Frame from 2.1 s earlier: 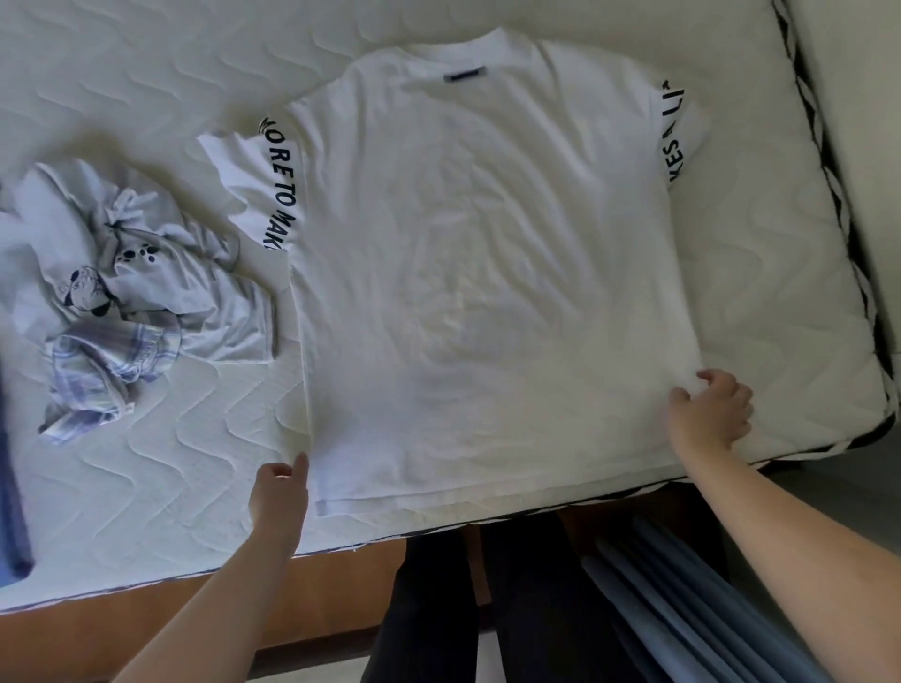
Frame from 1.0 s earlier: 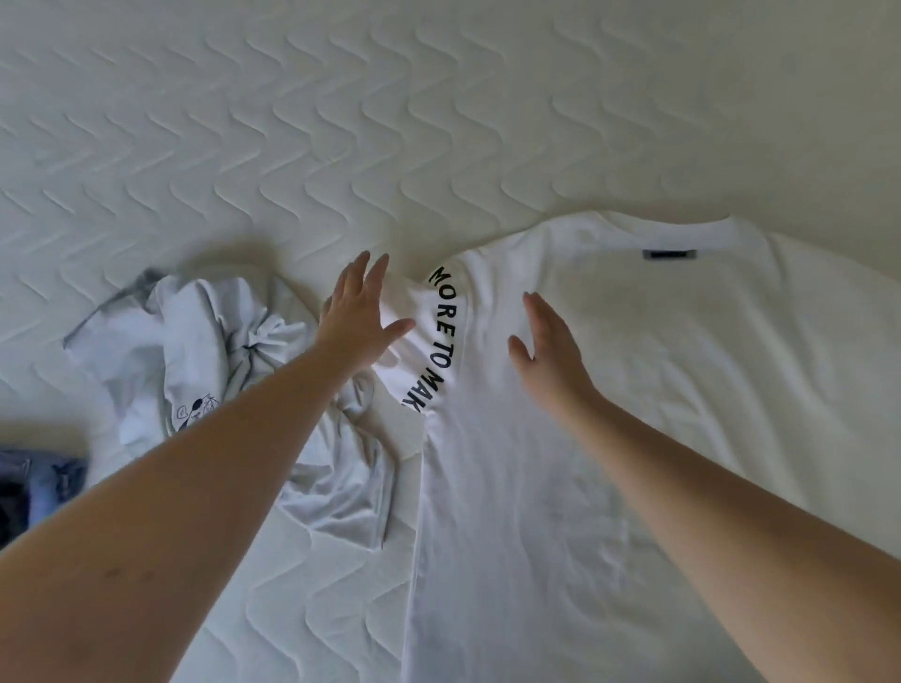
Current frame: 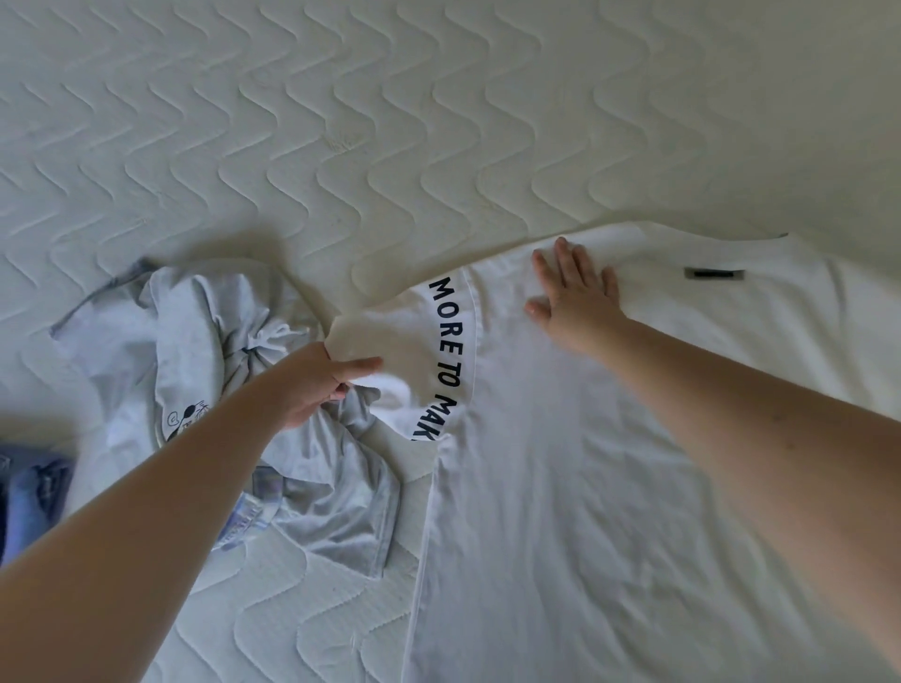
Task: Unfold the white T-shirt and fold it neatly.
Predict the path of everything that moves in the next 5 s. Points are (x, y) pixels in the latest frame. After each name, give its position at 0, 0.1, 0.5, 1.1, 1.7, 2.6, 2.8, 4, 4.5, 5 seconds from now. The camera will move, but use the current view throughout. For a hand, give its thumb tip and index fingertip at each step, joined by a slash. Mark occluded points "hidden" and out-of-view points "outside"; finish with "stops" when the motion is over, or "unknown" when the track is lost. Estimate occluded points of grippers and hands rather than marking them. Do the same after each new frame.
white T-shirt with black sleeve lettering: (697, 500) (697, 500) (694, 498) (694, 506) (736, 519) (732, 504) (731, 502) (730, 510) (740, 509) (733, 501)
left hand: (383, 372)/(371, 357) (381, 376)/(370, 364) (350, 321)/(348, 334) (381, 339)/(379, 335) (603, 334)/(596, 328) (584, 279)/(594, 257) (580, 274)/(577, 264) (547, 484)/(532, 509) outside outside
right hand: (530, 299)/(540, 251) (531, 297)/(543, 253) (385, 453)/(400, 408) (421, 430)/(419, 413) (563, 442)/(563, 468) (667, 460)/(670, 457) (684, 468)/(688, 434) (614, 506)/(606, 491) (587, 553)/(566, 568) outside

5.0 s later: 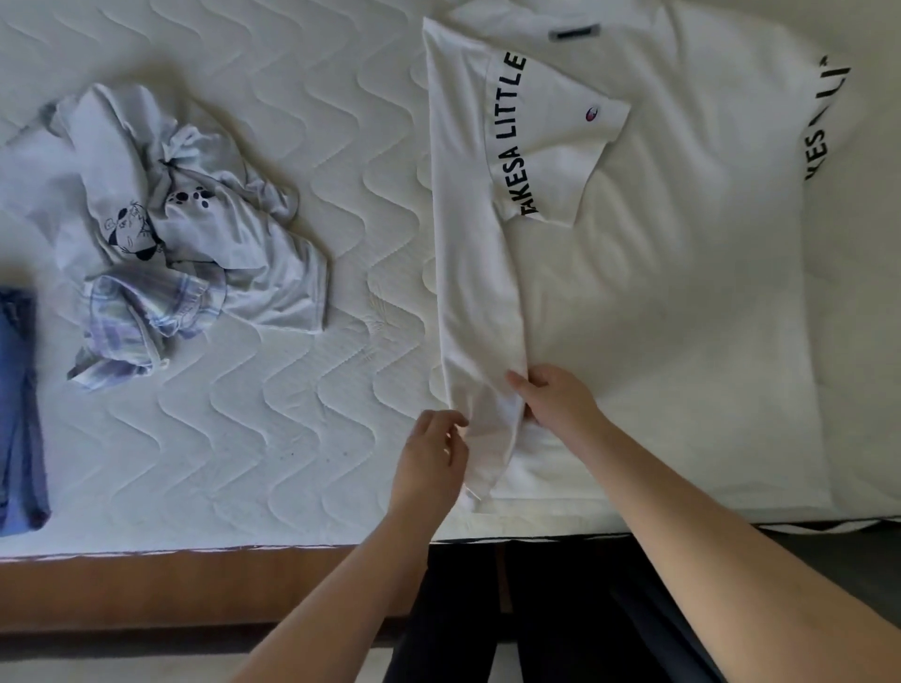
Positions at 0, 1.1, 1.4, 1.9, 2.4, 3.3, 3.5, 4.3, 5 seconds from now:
white T-shirt with black sleeve lettering: (619, 253) (620, 258) (622, 259) (624, 258) (625, 263) (620, 255) (620, 257) (618, 231) (622, 203)
left hand: (454, 435)/(468, 421) (450, 514)/(451, 467) (449, 508)/(441, 488) (444, 509)/(436, 506) (430, 533)/(433, 492) (510, 264)/(486, 199) (510, 266)/(488, 198) (494, 140)/(468, 90) (442, 25)/(462, 66)
right hand: (507, 372)/(514, 391) (526, 466)/(533, 486) (521, 464)/(544, 496) (513, 470)/(530, 484) (513, 486)/(538, 506) (552, 210)/(549, 222) (539, 237)/(542, 249) (590, 97)/(599, 103) (483, 192)/(466, 173)

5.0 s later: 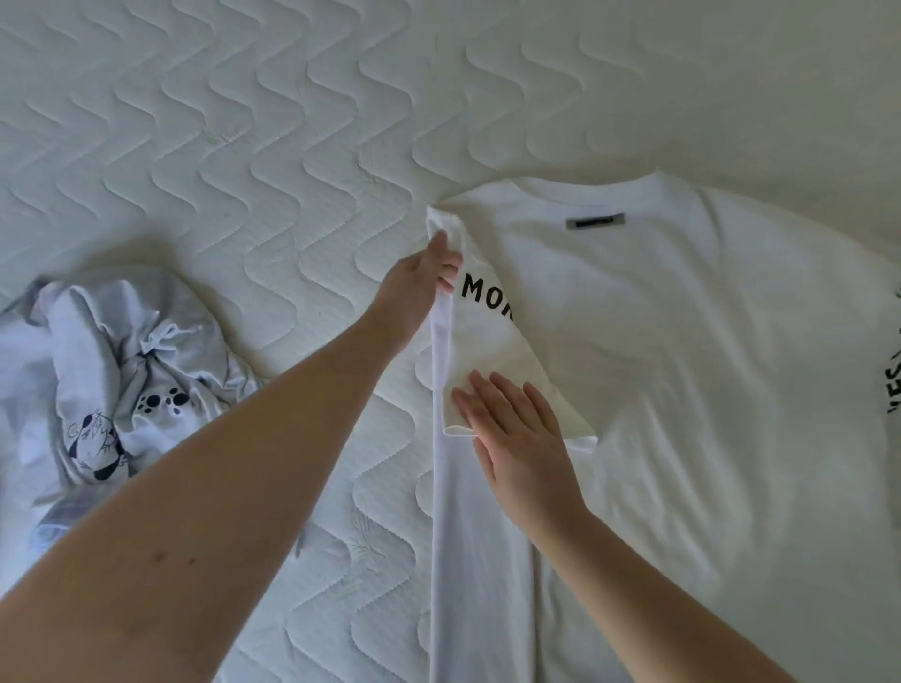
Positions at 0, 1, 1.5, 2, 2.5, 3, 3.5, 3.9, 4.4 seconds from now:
white T-shirt with black sleeve lettering: (655, 458) (653, 479) (657, 473) (659, 476) (656, 472) (651, 474) (654, 471) (647, 480) (647, 480)
left hand: (444, 233)/(467, 263) (442, 234)/(439, 251) (451, 322)/(426, 327) (451, 394)/(430, 403) (508, 329)/(519, 309) (503, 314)/(500, 275) (462, 258)/(441, 217) (478, 306)/(467, 252) (495, 543)/(499, 488)
right hand: (484, 425)/(467, 394) (588, 447)/(590, 449) (591, 461)/(597, 406) (529, 448)/(555, 401) (524, 353)/(539, 354) (562, 401)/(595, 423) (535, 413)/(555, 365) (532, 471)/(547, 419) (523, 637)/(527, 574)

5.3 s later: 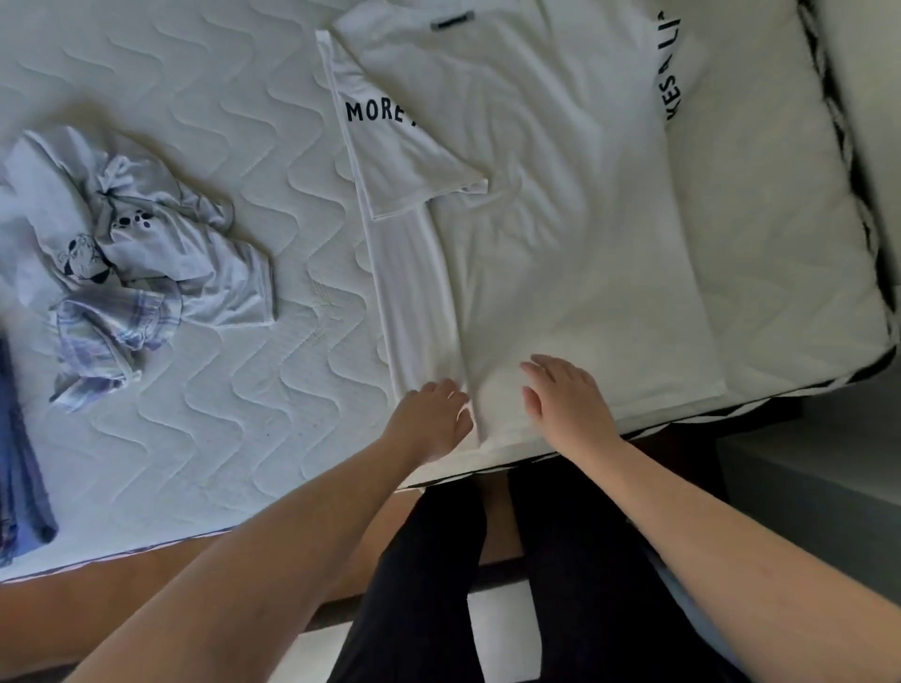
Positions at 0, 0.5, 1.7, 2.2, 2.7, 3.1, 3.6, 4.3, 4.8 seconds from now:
white T-shirt with black sleeve lettering: (521, 225) (521, 225) (525, 215) (517, 216) (524, 209) (532, 205) (547, 199) (525, 209) (518, 216)
left hand: (464, 409)/(462, 395) (574, 208)/(578, 195) (649, 63)/(679, 68) (648, 42)/(642, 27) (675, 15)/(671, 19) (716, 41)/(769, 61) (730, 1)/(751, 0) (730, 39)/(739, 25) (719, 78)/(715, 52)
right hand: (532, 390)/(529, 369) (641, 248)/(660, 214) (694, 39)/(683, 54) (774, 85)/(785, 73) (746, 72)/(750, 74) (703, 109)/(705, 112) (693, 125)/(696, 121) (724, 130)/(721, 144) (714, 123)/(718, 126)

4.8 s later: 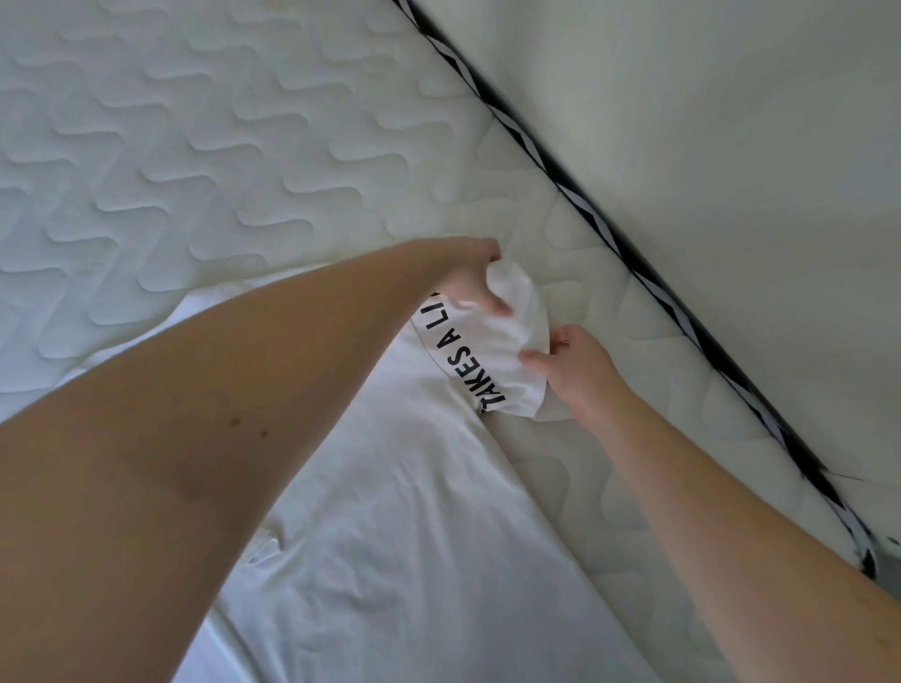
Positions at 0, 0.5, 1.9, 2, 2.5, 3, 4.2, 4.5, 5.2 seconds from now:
white T-shirt with black sleeve lettering: (338, 549) (341, 550) (306, 578) (314, 574) (319, 556) (314, 558) (309, 552) (301, 552) (321, 585)
left hand: (502, 306)/(490, 266) (512, 258)/(532, 275) (213, 457)/(197, 451) (220, 478)/(215, 437) (289, 339)/(271, 341) (247, 334)/(236, 374) (313, 302)/(298, 278) (290, 318)/(282, 300) (440, 554)/(447, 551)
right hand: (519, 358)/(529, 349) (498, 361)/(507, 344) (293, 524)/(272, 489) (289, 530)/(277, 481) (364, 534)/(353, 496) (367, 523)/(333, 473) (397, 474)/(434, 474) (419, 520)/(448, 484) (565, 679)/(573, 652)

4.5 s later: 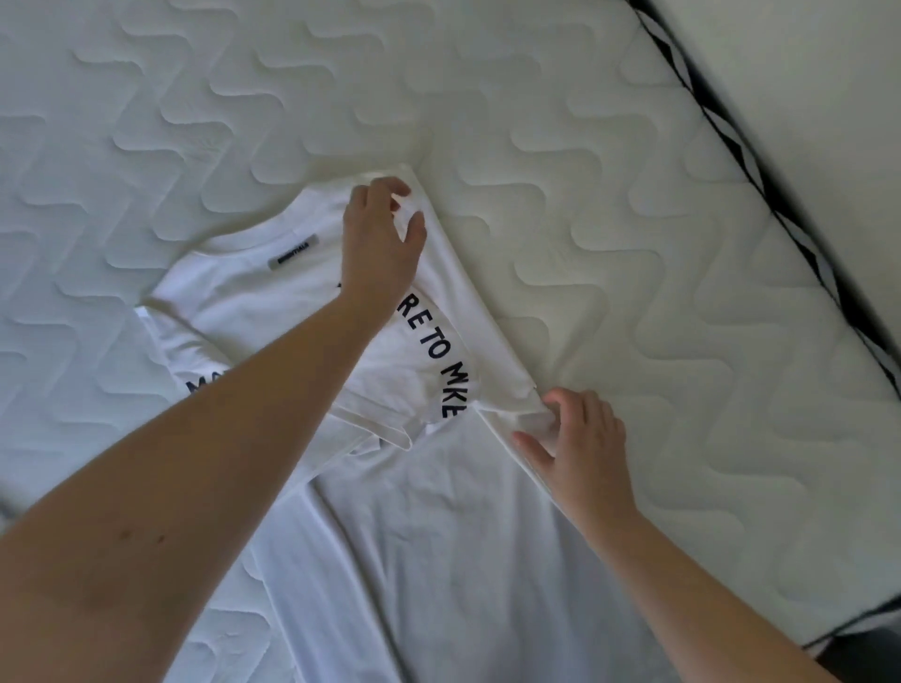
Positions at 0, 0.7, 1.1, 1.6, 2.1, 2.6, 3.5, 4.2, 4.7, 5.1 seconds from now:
white T-shirt with black sleeve lettering: (401, 451) (421, 482) (428, 492) (419, 502) (415, 511) (413, 528) (407, 505) (394, 506) stops
left hand: (417, 218)/(408, 199) (535, 471)/(544, 469) (580, 534)/(560, 510) (555, 581)/(534, 573) (561, 628)/(547, 652) (568, 665)/outside (480, 541)/(480, 536) (423, 458)/(430, 470) (432, 458)/(437, 479) (453, 465)/(455, 473)
right hand: (517, 437)/(550, 406) (646, 599)/(656, 578) outside/(650, 668) outside/(670, 657) outside outside outside/(594, 669) outside outside outside

